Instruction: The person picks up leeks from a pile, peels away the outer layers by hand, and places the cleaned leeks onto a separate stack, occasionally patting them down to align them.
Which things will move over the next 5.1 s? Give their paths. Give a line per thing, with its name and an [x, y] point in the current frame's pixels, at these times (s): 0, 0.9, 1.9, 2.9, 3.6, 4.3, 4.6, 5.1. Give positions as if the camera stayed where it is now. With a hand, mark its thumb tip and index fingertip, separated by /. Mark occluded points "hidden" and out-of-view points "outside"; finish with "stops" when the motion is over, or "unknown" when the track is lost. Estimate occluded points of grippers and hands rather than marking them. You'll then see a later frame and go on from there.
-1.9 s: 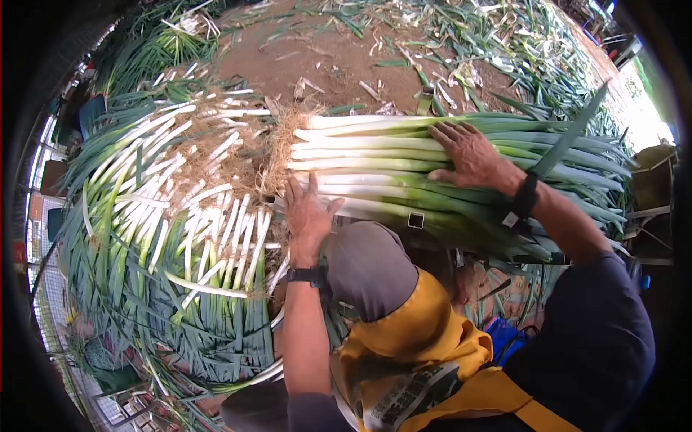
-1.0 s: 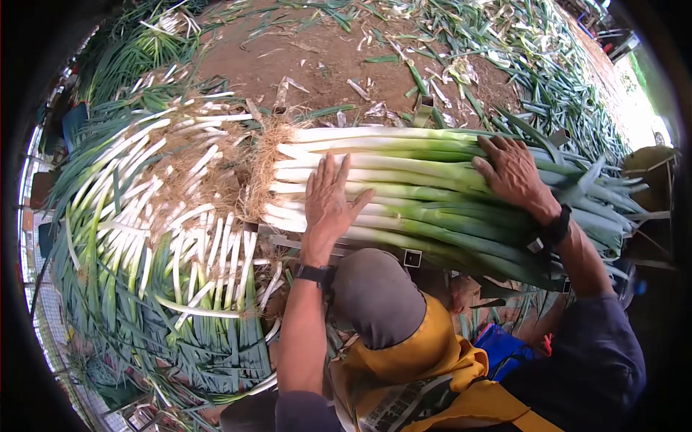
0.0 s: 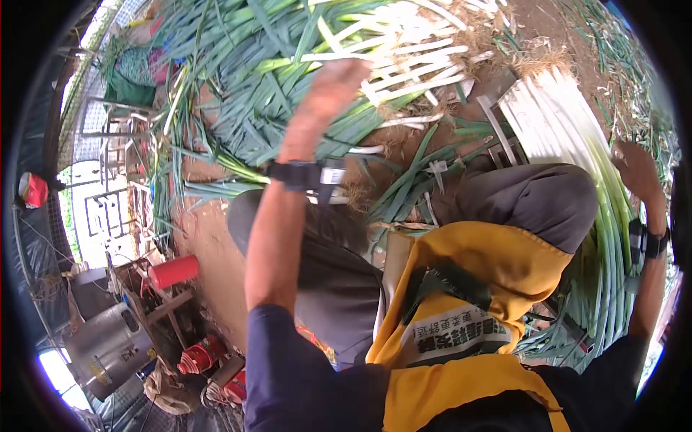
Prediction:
pair of white and green leeks: [254, 175] [270, 188] [307, 110] [292, 112] [293, 204] hidden hidden hidden
left hand: [376, 66]/[370, 67] [138, 150]/[177, 119] [167, 73]/[231, 54] [166, 102]/[239, 79] [110, 250]/[228, 255] [142, 254]/[261, 31] unknown
right hand: [619, 161]/[621, 144] [333, 197]/[322, 179] [377, 120]/[391, 46] [321, 192]/[313, 142] [334, 284]/[296, 200] unknown

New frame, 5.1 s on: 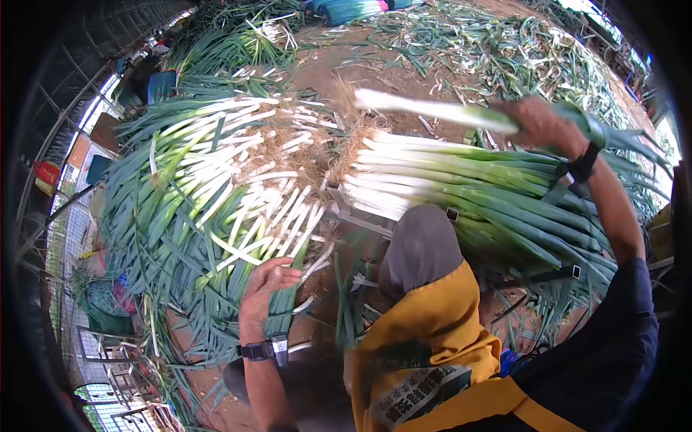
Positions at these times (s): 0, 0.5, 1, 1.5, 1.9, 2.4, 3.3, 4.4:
pair of white and green leeks: [492, 119] [465, 154] [459, 162] [468, 163] [479, 170] [478, 174] [484, 176] [470, 176]
left hand: [280, 267]/[290, 260] [373, 180]/[372, 171] [418, 149]/[404, 123] [411, 154]/[399, 137] [414, 148]/[397, 138] [425, 149]/[409, 126] [429, 150]/[401, 121] [428, 150]/[411, 127]
right hand: [511, 133]/[490, 102] [481, 147]/[463, 126] [480, 148]/[463, 127] [480, 149]/[474, 124] [495, 143]/[500, 143] [497, 143]/[504, 138] [507, 141]/[502, 123] [488, 143]/[496, 145]

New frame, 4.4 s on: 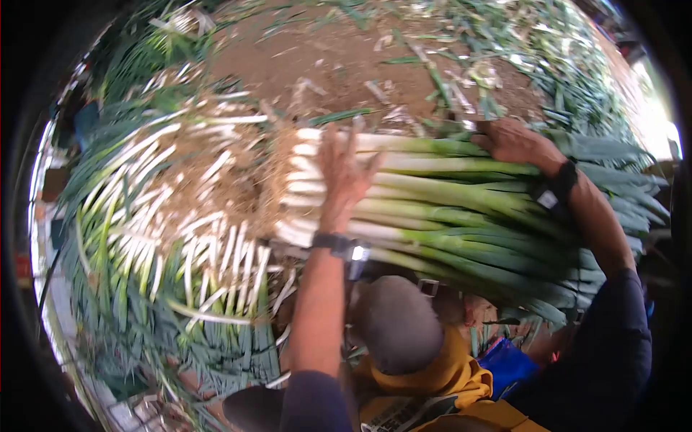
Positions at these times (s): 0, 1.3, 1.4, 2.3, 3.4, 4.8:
left hand: [385, 159]/[355, 125] [376, 159]/[352, 128] [376, 158]/[352, 128] [378, 158]/[352, 129] [395, 162]/[351, 126] [192, 369]/[197, 362]
right hand: [475, 140]/[485, 137] [578, 186]/[583, 183] [585, 194]/[599, 188] [640, 171]/[649, 140] [483, 177]/[489, 159] [302, 304]/[281, 288]

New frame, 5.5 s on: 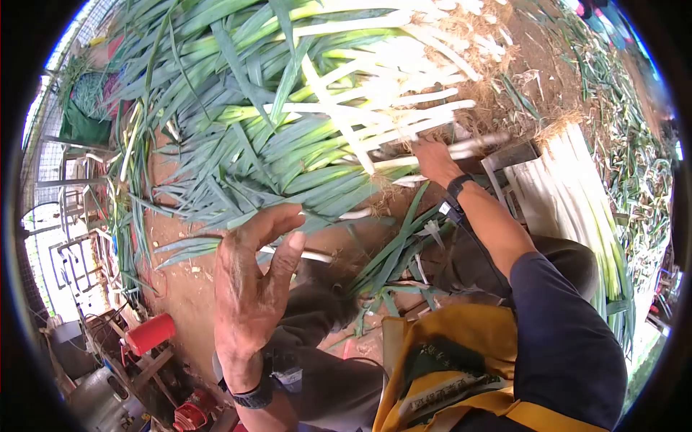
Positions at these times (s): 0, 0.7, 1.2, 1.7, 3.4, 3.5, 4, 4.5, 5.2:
pair of white and green leeks: [384, 166] [369, 237] outside [393, 428] hidden hidden [632, 263] [637, 259] [637, 259]
left hand: [301, 240]/[289, 210] [335, 242]/[309, 217] [503, 362]/[515, 288] [389, 331]/[383, 263] [453, 289]/[443, 222] [456, 280]/[444, 218] [562, 225]/[553, 203] [584, 212]/[581, 175] [579, 209]/[579, 178]
right hand: [426, 159]/[415, 146] [405, 225]/[401, 214] outside [415, 373]/[420, 297] unknown

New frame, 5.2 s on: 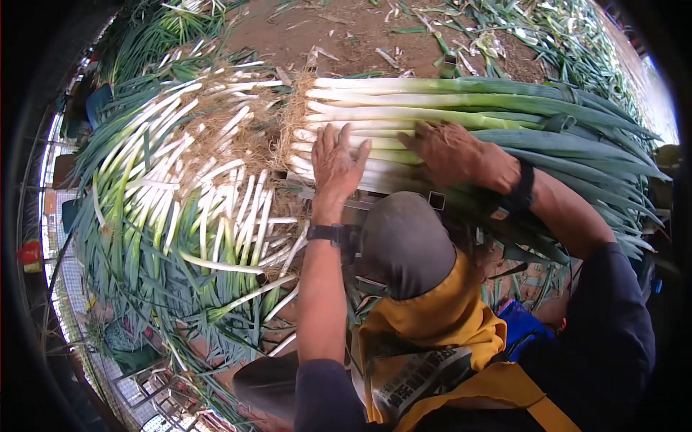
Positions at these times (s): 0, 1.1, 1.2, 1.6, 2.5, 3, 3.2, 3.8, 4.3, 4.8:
pair of white and green leeks: [227, 308] [227, 308] [227, 308] [227, 308] [243, 328] [211, 368] [222, 383] [231, 360] [222, 343] [193, 332]
left hand: [369, 144]/[346, 122] [286, 268]/[272, 252] [254, 298]/[248, 288] [205, 355]/[198, 350] [214, 370]/[205, 368] [224, 364]/[195, 351] [247, 374]/[211, 347] [206, 404]/[194, 392] [211, 396]/[186, 368] [219, 360]/[219, 356]
right hand: [418, 168]/[409, 133] [451, 176]/[420, 148] [380, 204]/[350, 187] [294, 301]/[285, 287] [291, 311]/[284, 304] [177, 332]/[173, 330] [157, 401]/[152, 394] [241, 399]/[206, 366] [210, 399]/[201, 384] [158, 398]/[153, 382]

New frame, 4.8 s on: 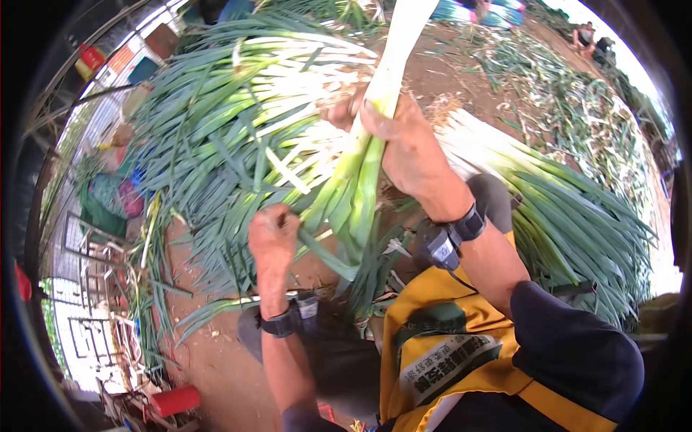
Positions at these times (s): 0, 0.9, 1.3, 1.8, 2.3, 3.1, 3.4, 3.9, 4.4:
pair of white and green leeks: [368, 140] [593, 111] [546, 146] [530, 140] [536, 137] hidden hidden hidden hidden
bunch of white and green leeks: hidden hidden hidden hidden hidden [302, 202] [302, 202] [298, 203] [310, 226]
green outer leek leaf: [322, 253] [308, 245] [323, 260] hidden hidden hidden [330, 266] stops
left hand: [290, 218]/[288, 218] [336, 223]/[326, 223] [390, 208]/[385, 212] [481, 150]/[469, 137] [483, 153]/[471, 134] [367, 187]/[359, 183] [282, 196]/[275, 195] [253, 215]/[241, 207] [266, 218]/[251, 204]
right hand: [364, 107]/[346, 107] [594, 120]/[593, 106] [535, 174]/[541, 172] [509, 167]/[518, 167] [543, 172]/[535, 161] [521, 162]/[523, 154] [383, 171]/[368, 159] [351, 177]/[337, 156] [367, 201]/[365, 193]

